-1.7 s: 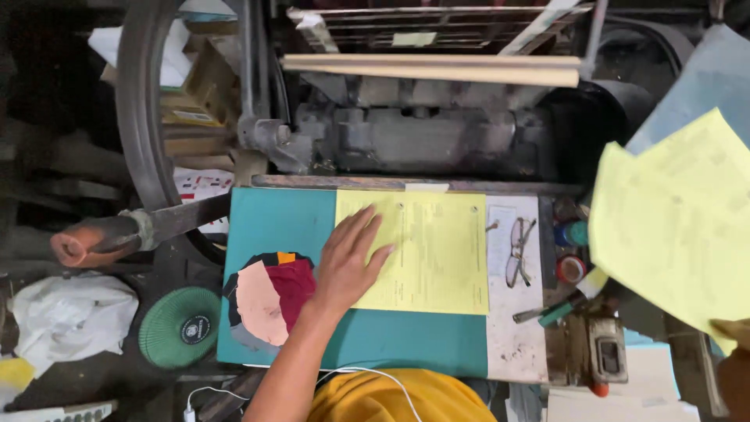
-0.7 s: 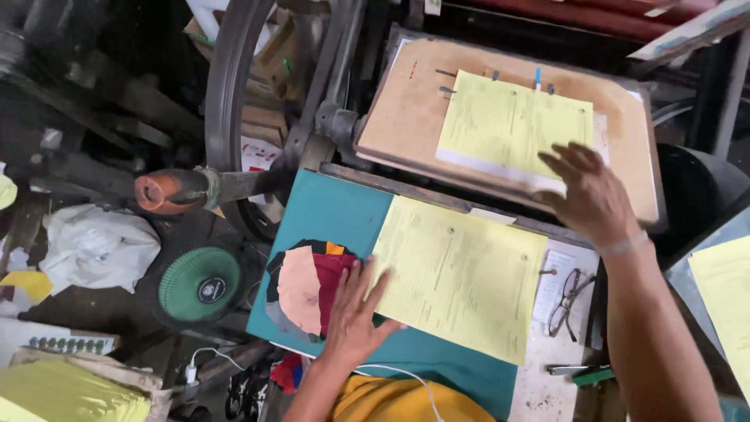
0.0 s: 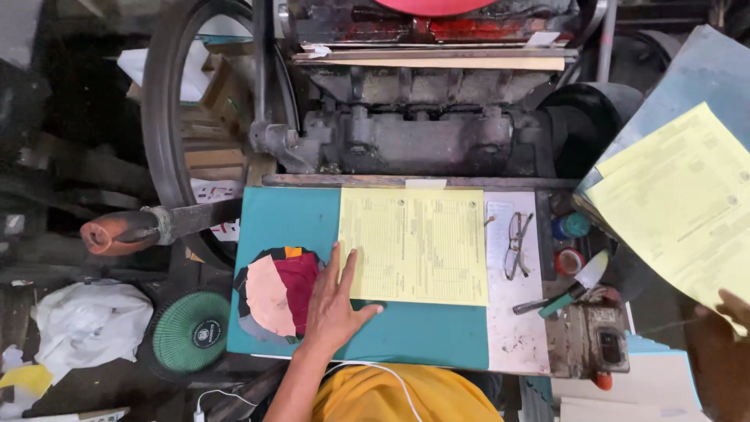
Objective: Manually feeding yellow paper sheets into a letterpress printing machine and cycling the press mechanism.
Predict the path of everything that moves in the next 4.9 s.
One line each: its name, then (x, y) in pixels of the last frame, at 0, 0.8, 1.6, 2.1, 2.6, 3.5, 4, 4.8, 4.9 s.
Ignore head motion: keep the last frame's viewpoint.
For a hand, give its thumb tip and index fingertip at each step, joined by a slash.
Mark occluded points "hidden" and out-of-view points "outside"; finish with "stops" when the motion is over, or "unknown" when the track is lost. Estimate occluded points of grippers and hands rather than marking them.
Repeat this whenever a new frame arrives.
yellow paper sheet: (409, 107) (401, 124) (399, 239) (414, 242) (414, 242) hidden hidden hidden hidden
yellow paper sheet: (686, 211) (466, 112) hidden hidden (430, 79) (403, 241) (415, 238) stops
yellow paper sheet: hidden (639, 184) (639, 184) (685, 219) (587, 189) (428, 92) stops
yellow paper sheet: hidden hidden hidden hidden (681, 145) (681, 145) (689, 214) (577, 162) (528, 137)
left hand: (378, 306)/(350, 248) (399, 168)/(398, 146) (371, 308)/(343, 259) (372, 306)/(345, 250) (425, 179)/(411, 140) (375, 304)/(350, 257) (377, 302)/(351, 253) (430, 157)/(411, 115) (423, 163)/(405, 121)
right hand: (702, 304)/(723, 289) (540, 151)/(527, 156) (518, 202)/(526, 175) (694, 316)/(712, 308) (653, 248)/(635, 237) (475, 159)/(468, 135) (698, 324)/(711, 316) (643, 220)/(627, 214) (590, 178)/(577, 177)

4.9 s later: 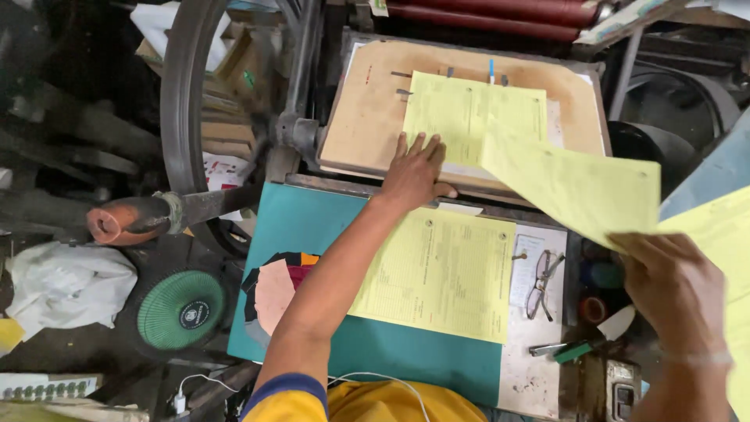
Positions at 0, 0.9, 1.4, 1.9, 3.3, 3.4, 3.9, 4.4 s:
yellow paper sheet: (469, 117) (429, 280) (439, 281) (439, 281) hidden hidden hidden hidden
yellow paper sheet: (571, 188) hidden hidden (437, 291) stops
yellow paper sheet: (721, 229) (721, 229) (715, 283) hidden hidden hidden (488, 112) (449, 203)
yellow paper sheet: hidden hidden hidden (742, 224) (724, 283) (723, 284) (663, 272) (497, 131)
left hand: (451, 192)/(440, 144) (382, 339)/(361, 280) (386, 332)/(365, 268) (467, 208)/(460, 164) (386, 331)/(370, 277) (388, 332)/(371, 273) (452, 232)/(447, 195) (391, 227)/(399, 214)
right hand: (631, 246)/(617, 242) (566, 258)/(576, 235) (710, 394)/(735, 388) unknown

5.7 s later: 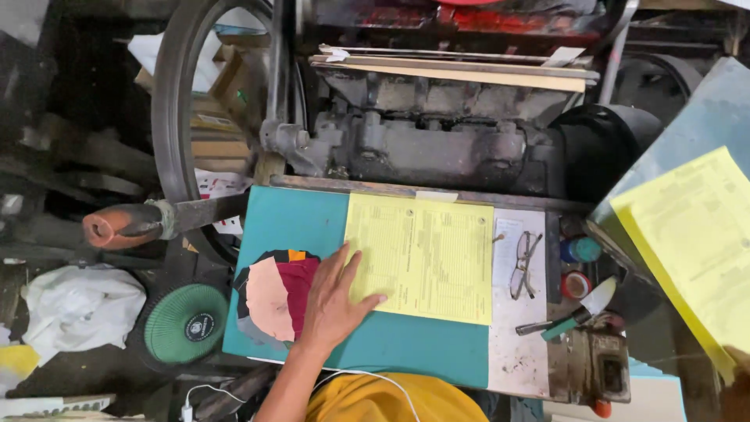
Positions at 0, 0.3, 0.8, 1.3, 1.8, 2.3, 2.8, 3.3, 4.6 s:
yellow paper sheet: hidden (437, 96) (416, 184) (405, 254) (414, 264) (414, 264) (414, 264) hidden hidden
yellow paper sheet: hidden (617, 207) (450, 107) (438, 86) (438, 86) (438, 86) (424, 173) (399, 257) (424, 257)
yellow paper sheet: hidden (600, 165) (600, 165) (600, 165) (690, 245) (679, 227) (461, 118) (430, 98) (439, 105)
yellow paper sheet: hidden hidden hidden hidden hidden (641, 173) (641, 173) (641, 173) (591, 191)
left hand: (381, 300)/(352, 249) (420, 193)/(407, 157) (362, 219)/(368, 204) (374, 319)/(340, 261) (375, 319)/(352, 269) (405, 222)/(395, 195) (379, 201)/(382, 184) (370, 318)/(338, 264) (438, 179)/(420, 135)

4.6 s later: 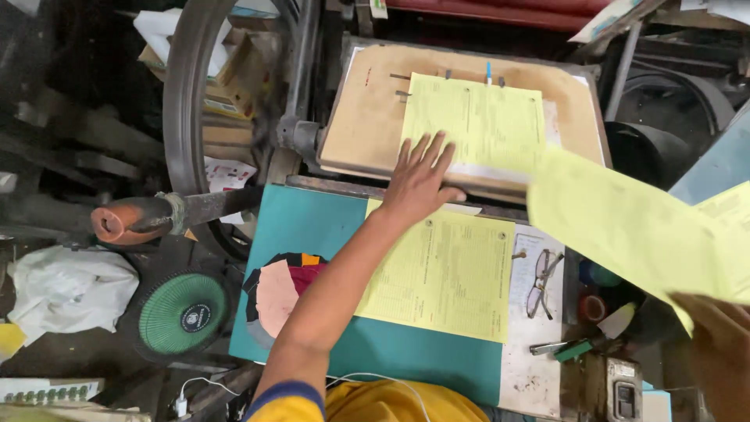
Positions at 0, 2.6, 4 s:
yellow paper sheet: (627, 234) (436, 265) (428, 279)
yellow paper sheet: (729, 205) hidden (593, 228)
left hand: (461, 197)/(447, 149) (380, 303)/(390, 281) (233, 63)/(195, 22)

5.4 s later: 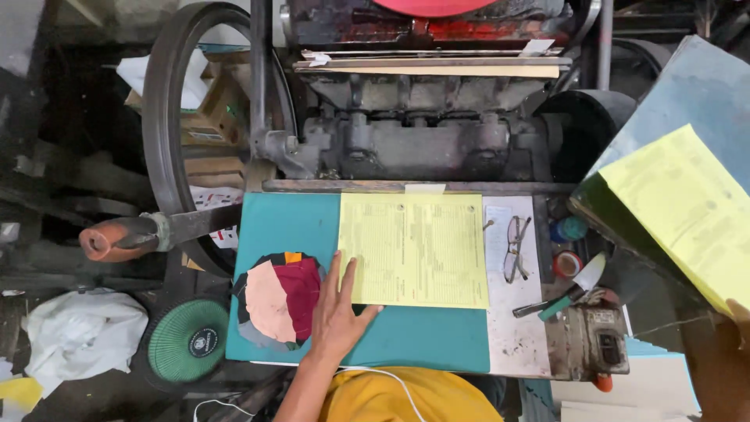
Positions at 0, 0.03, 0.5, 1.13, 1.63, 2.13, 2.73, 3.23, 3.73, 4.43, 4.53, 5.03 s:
yellow paper sheet: hidden hidden hidden (403, 159) (378, 241) (397, 251) (397, 251) (397, 251) hidden hidden hidden hidden
yellow paper sheet: hidden hidden hidden (518, 138) (418, 94) (421, 92) (424, 88) (413, 183) (404, 244) (423, 256) stops
yellow paper sheet: hidden hidden hidden (547, 111) (547, 111) (651, 231) (594, 197) (432, 102) (416, 85) (433, 105) (435, 107) (444, 119)
left hand: (380, 308)/(351, 259) (379, 307)/(351, 257) (383, 254)/(368, 225) (368, 197)/(376, 182) (375, 327)/(338, 264) (371, 315)/(350, 264) (418, 188)/(409, 153) (363, 217)/(371, 205) (378, 319)/(347, 259) (380, 305)/(351, 245) (380, 263)/(353, 216) (431, 182)/(413, 127)

